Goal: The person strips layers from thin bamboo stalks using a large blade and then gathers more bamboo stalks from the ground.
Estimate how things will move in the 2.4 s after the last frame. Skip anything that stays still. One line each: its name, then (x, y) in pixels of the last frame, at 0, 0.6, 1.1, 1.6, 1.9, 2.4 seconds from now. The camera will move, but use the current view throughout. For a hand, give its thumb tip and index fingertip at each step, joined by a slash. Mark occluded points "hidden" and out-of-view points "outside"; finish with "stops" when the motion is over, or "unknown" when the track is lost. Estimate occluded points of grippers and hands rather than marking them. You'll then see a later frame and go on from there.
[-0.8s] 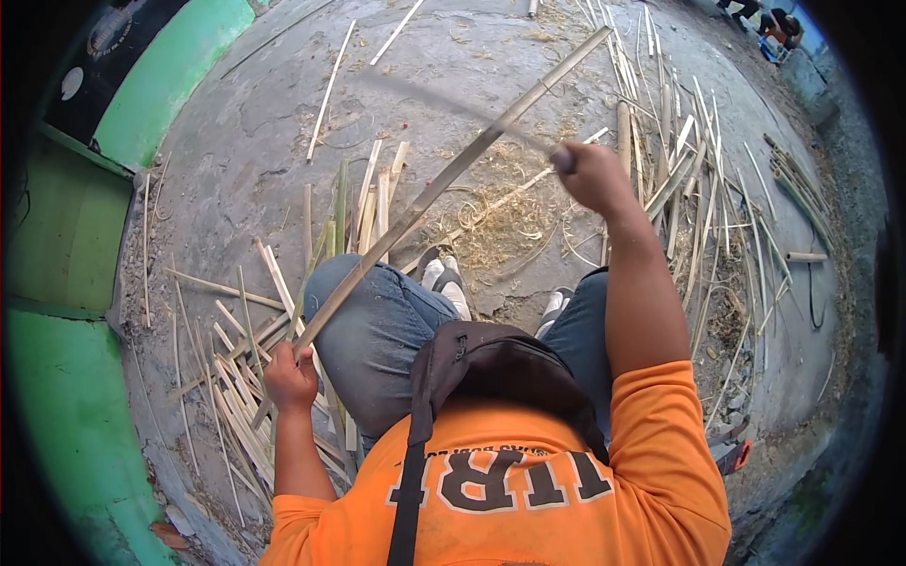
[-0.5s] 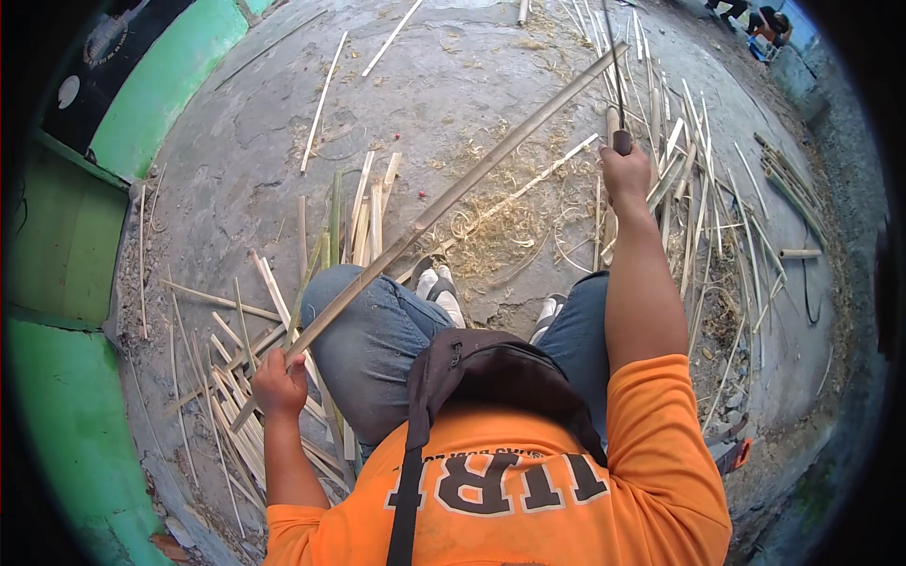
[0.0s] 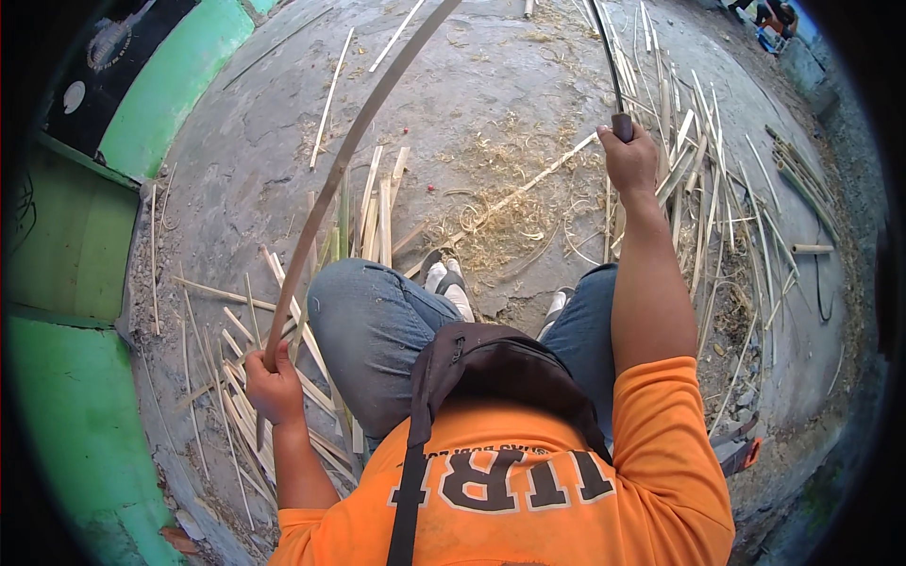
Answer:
long machete blade: (610, 59) (505, 82) (427, 147) (398, 177) (378, 198) (381, 194)
long thin bamboo strip: (337, 173) (379, 169) (407, 199) (415, 218) (411, 215) (406, 220)
left hand: (283, 338)/(271, 355) (301, 341)/(296, 364) (312, 379)/(309, 401) stops
right hand: (602, 124)/(612, 127) (549, 146)/(554, 137) (517, 173)/(524, 172) (496, 192)/(503, 191) (482, 202)/(488, 199) (492, 208)/(495, 204)

